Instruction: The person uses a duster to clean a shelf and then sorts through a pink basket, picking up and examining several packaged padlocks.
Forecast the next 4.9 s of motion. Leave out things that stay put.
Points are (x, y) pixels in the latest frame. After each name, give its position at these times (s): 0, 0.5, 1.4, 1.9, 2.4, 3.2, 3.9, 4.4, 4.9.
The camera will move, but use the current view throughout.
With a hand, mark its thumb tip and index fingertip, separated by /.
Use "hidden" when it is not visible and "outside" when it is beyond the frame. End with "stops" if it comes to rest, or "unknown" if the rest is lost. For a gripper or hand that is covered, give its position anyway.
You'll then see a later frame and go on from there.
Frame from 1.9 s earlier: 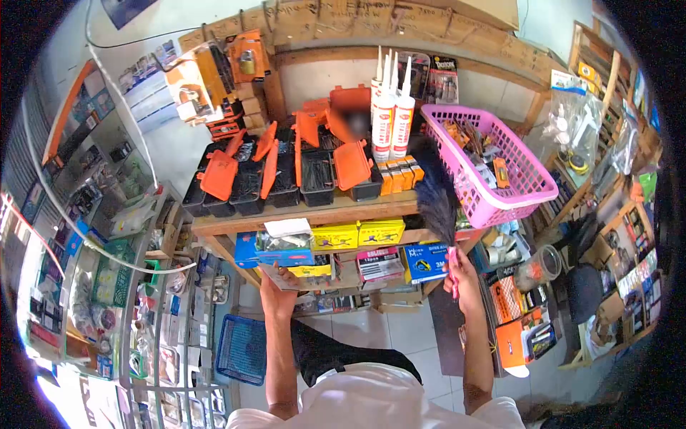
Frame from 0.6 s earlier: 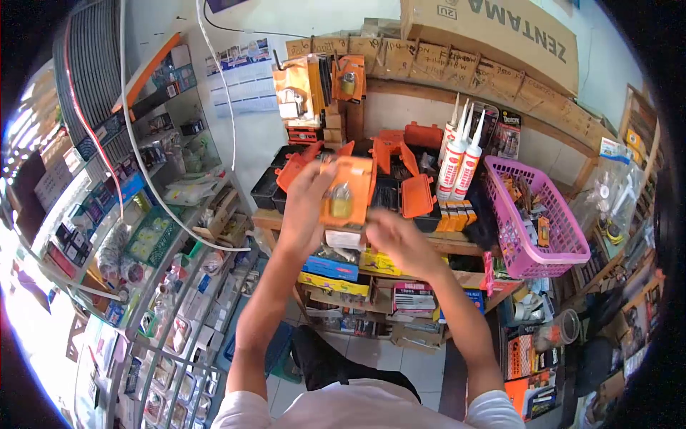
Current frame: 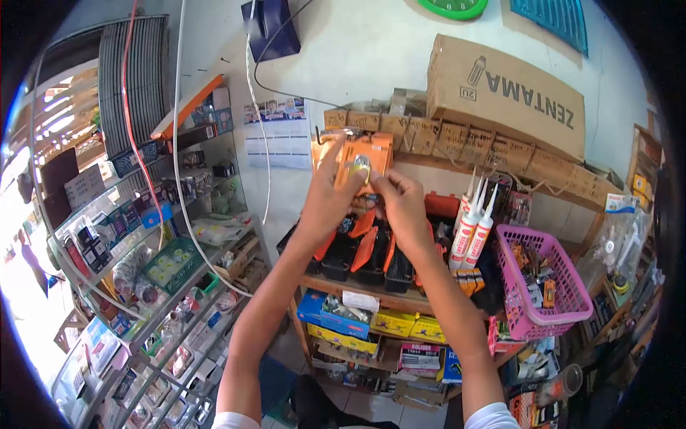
black feather duster with pink handle: (490, 290) (490, 290) (490, 290) (490, 290) (490, 290) (490, 290) (489, 288) (482, 332) (375, 384)
brass padlock in orange pack: (363, 164) (373, 164) (377, 157) stops
brass padlock in orange pack: (549, 293) (549, 293) (549, 293) (549, 293) (569, 265) (417, 380) (398, 376) (385, 364) (354, 367)
left hand: (363, 175)/(349, 148) (387, 198)/(370, 170) (459, 325)/(473, 282) (436, 353)/(446, 329) (425, 367)/(433, 368) (411, 360)/(433, 368) (383, 359)/(408, 364) (369, 349)/(397, 351) (367, 346)/(384, 340)
right hand: (375, 173)/(374, 193) (385, 171)/(386, 181) (534, 260)/(543, 262) (541, 294)/(549, 296) (566, 268)/(569, 266) (445, 369)/(449, 363) (484, 319)/(489, 321) (459, 381)/(448, 393) (405, 422)/(406, 423)

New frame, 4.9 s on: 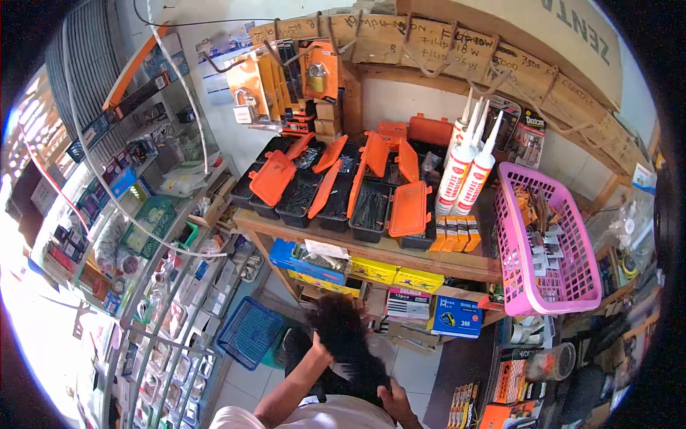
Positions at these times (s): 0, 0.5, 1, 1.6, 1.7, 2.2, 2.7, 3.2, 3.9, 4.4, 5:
black feather duster with pink handle: (349, 343) (316, 334) (285, 330) (331, 272) (310, 286) (299, 284) (324, 266) (302, 277) (310, 297) (310, 292) (318, 308)
brass padlock in orange pack: (319, 330) (283, 330) (255, 284) (264, 248) (265, 228) (263, 229) (251, 258) (241, 262) (228, 268) (244, 265) (262, 261)
left hand: (331, 308)/(353, 300) (274, 312)/(294, 303) (235, 285)/(254, 272) (250, 235)/(278, 219) (251, 236)/(281, 219) (250, 234)/(281, 218) (239, 243)/(275, 224) (227, 241)/(256, 220) (209, 254)/(239, 235) (277, 283)/(295, 262) (240, 254)/(278, 239)
right hand: (381, 388)/(383, 387) (360, 376)/(359, 379) (340, 357)/(339, 359) (366, 336)/(362, 324) (364, 336)/(361, 324) (356, 339)/(352, 327) (368, 339)/(367, 325) (353, 337)/(349, 325) (346, 360)/(344, 351) (335, 363)/(337, 371) (350, 370)/(346, 370)

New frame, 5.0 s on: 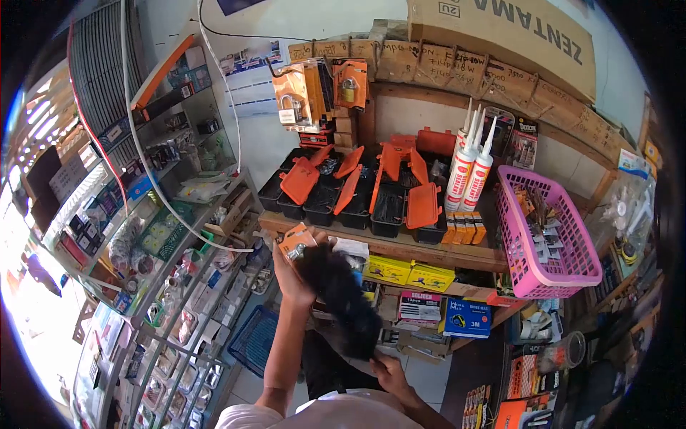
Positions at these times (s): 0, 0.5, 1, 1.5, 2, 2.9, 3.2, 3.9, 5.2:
black feather duster with pink handle: (341, 300) (343, 300) (333, 283) (332, 288) (381, 283) (388, 287) (364, 287) (353, 291) (493, 234)
brass padlock in orange pack: (297, 246) (313, 235) (316, 219) (324, 226) (331, 256) (335, 258) (324, 245) hidden (316, 271)
left hand: (275, 240)/(311, 228) (288, 229)/(326, 218) (291, 221)/(330, 212) (312, 229)/(338, 221) (328, 254)/(334, 245) (312, 247)/(335, 237) (307, 243)/(340, 232) (325, 245)/(341, 234) (293, 258)/(316, 248)
right hand: (373, 359)/(369, 360) (380, 358)/(379, 347) (383, 332)/(383, 328) (385, 336)/(383, 324) (394, 349)/(395, 359) (394, 352)/(394, 364) (383, 351)/(386, 364) (397, 348)/(396, 358) (489, 273)/(503, 249)

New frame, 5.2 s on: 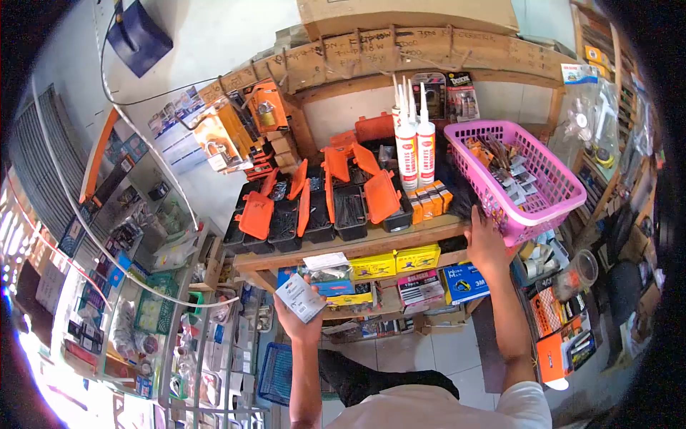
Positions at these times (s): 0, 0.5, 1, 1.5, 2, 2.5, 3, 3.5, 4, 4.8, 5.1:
brass padlock in orange pack: (300, 298) (288, 221) (223, 115) (253, 118) (264, 110) (262, 118) stops
brass padlock in orange pack: hidden hidden hidden hidden hidden hidden hidden hidden (513, 148) (541, 207) (447, 308)
left hand: (274, 293)/(293, 275) (275, 221)/(257, 194) (238, 130)/(209, 109) (261, 117)/(222, 96) (254, 107)/(231, 86) (272, 115)/(231, 88) (275, 117)/(235, 93) (275, 119)/(232, 91) (271, 123)/(231, 91) (296, 221)/(255, 191) (436, 317)/(440, 292)
right hand: (470, 235)/(475, 208) (294, 272)/(297, 251) (230, 142)/(228, 163) (253, 154)/(251, 171) (272, 132)/(284, 140) (435, 211)/(427, 193) (516, 147)/(521, 151) (511, 149)/(513, 149) (519, 136)/(525, 143) (559, 206)/(558, 204) (467, 313)/(464, 308)

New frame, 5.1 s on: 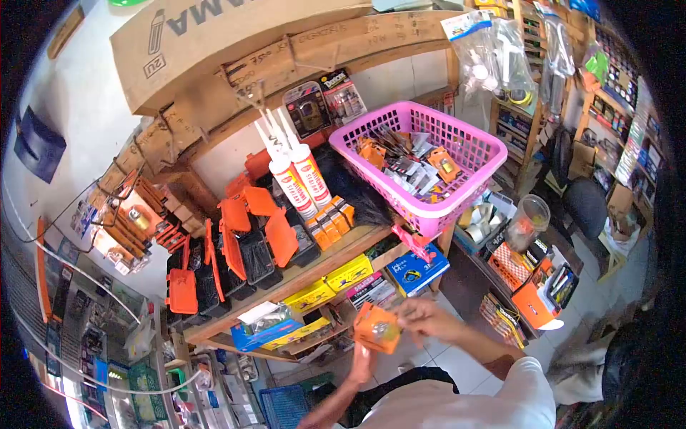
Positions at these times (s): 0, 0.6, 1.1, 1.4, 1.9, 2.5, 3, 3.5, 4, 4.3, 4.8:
black feather duster with pink handle: (368, 202) (369, 204) (370, 243) (310, 340) (310, 351) (314, 357) (318, 365) (301, 351) (308, 343) (313, 353) (303, 366)
brass padlock in orange pack: (378, 329) (343, 338) (303, 345) hidden hidden hidden hidden hidden (292, 366) (260, 359) (251, 341)
left hand: (367, 344)/(368, 313) (312, 332)/(347, 317) (275, 344)/(298, 326) (260, 342)/(278, 324) (260, 346)/(270, 331) (250, 355)/(260, 336) (250, 360)/(261, 339) (266, 359)/(276, 340) (264, 359)/(276, 340) (243, 357)/(254, 339) (247, 354)/(258, 334)
right hand: (402, 327)/(398, 323) (424, 242)/(414, 251) (407, 343)/(394, 327) (402, 368)/(390, 356) (406, 368)/(396, 356) (414, 368)/(398, 357) (413, 367)/(397, 357) (398, 367)/(384, 358) (394, 368)/(383, 365) (401, 368)/(390, 365) (391, 372)/(380, 368)

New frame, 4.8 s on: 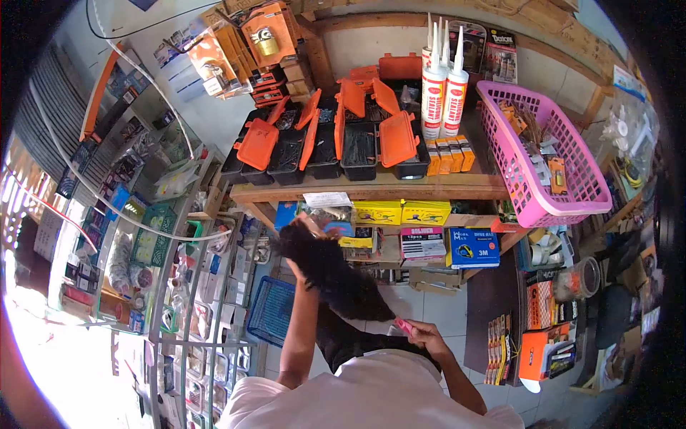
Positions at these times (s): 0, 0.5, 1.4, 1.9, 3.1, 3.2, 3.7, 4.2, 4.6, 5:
black feather duster with pink handle: (337, 276) (334, 274) (336, 278) (362, 247) (342, 255) (324, 275) (332, 277) (343, 279) (356, 258) (484, 172)
brass padlock in orange pack: (309, 224) (310, 227) (313, 231) (303, 254) (293, 248) (296, 246) (307, 232) (318, 233) (310, 245) (320, 257)
left hand: (296, 236)/(320, 221) (295, 234)/(315, 219) (302, 238)/(318, 226) (289, 244)/(303, 243) (261, 247)/(287, 221) (260, 246)/(290, 220) (260, 240)/(297, 213) (271, 240)/(313, 213) (276, 240)/(309, 216) (300, 247)/(321, 235)
right hand: (413, 328)/(404, 319) (415, 325)/(404, 318) (419, 332)/(412, 319) (431, 327)/(418, 315) (408, 332)/(403, 316) (409, 330)/(405, 315) (418, 325)/(414, 308) (432, 325)/(425, 308) (429, 325)/(424, 309) (490, 290)/(490, 267)

